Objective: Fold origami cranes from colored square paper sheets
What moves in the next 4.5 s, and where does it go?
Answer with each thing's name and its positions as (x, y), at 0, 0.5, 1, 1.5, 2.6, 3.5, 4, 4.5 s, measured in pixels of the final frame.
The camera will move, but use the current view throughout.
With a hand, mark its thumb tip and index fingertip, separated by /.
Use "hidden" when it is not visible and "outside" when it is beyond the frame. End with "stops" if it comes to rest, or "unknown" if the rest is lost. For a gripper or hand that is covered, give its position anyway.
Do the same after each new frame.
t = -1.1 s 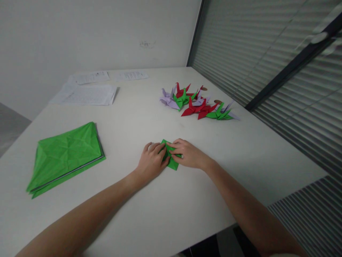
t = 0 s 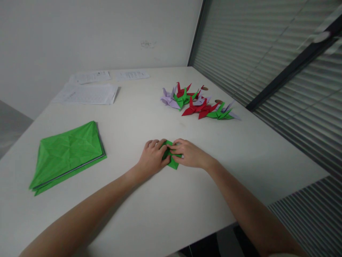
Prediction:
right hand: (172, 156)/(167, 156) (172, 156)/(168, 157) (172, 157)/(168, 158) (172, 158)/(171, 159) (177, 160)/(169, 155) (173, 179)/(173, 161) (177, 155)/(177, 152) (175, 157)/(171, 154)

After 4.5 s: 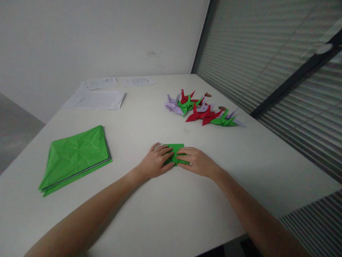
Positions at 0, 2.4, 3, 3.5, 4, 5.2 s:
small folded green paper: (174, 154) (172, 148) (169, 148) (174, 149) stops
left hand: (174, 165)/(176, 155) (173, 161)/(173, 154) (169, 155)/(170, 155) (176, 171)/(177, 163) (176, 174)/(177, 165) (174, 168)/(178, 166)
right hand: (179, 163)/(175, 160) (200, 204)/(190, 225) (181, 158)/(173, 155) (183, 148)/(181, 150) (182, 147)/(180, 147) (181, 146)/(181, 145)

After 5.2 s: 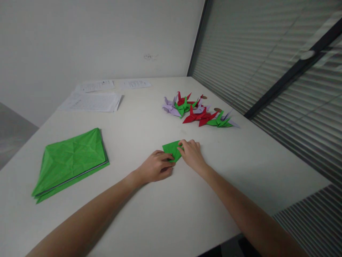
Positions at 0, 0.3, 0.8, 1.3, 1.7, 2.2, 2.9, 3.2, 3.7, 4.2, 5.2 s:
left hand: (172, 169)/(176, 168) (167, 168)/(176, 167) (168, 168)/(175, 169) (169, 167)/(174, 169) (171, 167)/(173, 170) (164, 165)/(177, 162) (170, 168)/(175, 169) stops

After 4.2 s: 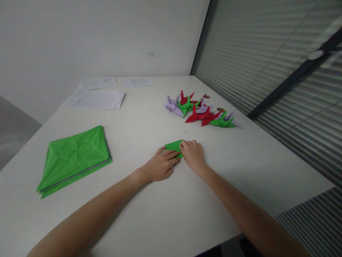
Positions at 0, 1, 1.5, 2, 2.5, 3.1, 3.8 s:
left hand: (172, 168)/(181, 162) (171, 167)/(180, 162) (172, 168)/(180, 162) (171, 168)/(179, 162) (171, 168)/(179, 163) (171, 168)/(180, 163) (179, 175)/(180, 163)
right hand: (181, 147)/(181, 147) (182, 153)/(185, 148) (184, 148)/(187, 149) (184, 148)/(187, 150) (184, 149)/(187, 150) (187, 147)/(190, 145) (188, 151)/(182, 154)

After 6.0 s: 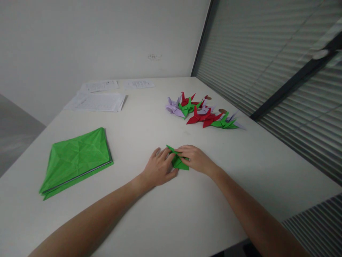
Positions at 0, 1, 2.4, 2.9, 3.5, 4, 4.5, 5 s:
left hand: (177, 169)/(176, 156) (177, 169)/(175, 156) (176, 170)/(174, 156) (176, 170)/(175, 156) (172, 162)/(174, 157) stops

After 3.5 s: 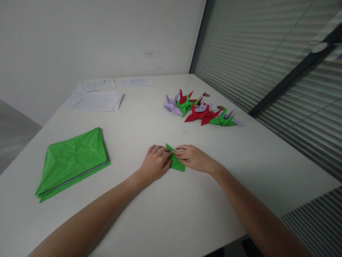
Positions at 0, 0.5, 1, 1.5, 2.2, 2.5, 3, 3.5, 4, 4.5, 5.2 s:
right hand: (178, 160)/(171, 159) (177, 160)/(172, 160) (177, 160)/(171, 158) (177, 159)/(172, 158) (176, 162)/(176, 162) (177, 164)/(175, 161) (182, 173)/(179, 160) (182, 174)/(179, 160) (179, 166)/(179, 159) (174, 163)/(172, 161) (174, 166)/(171, 162)

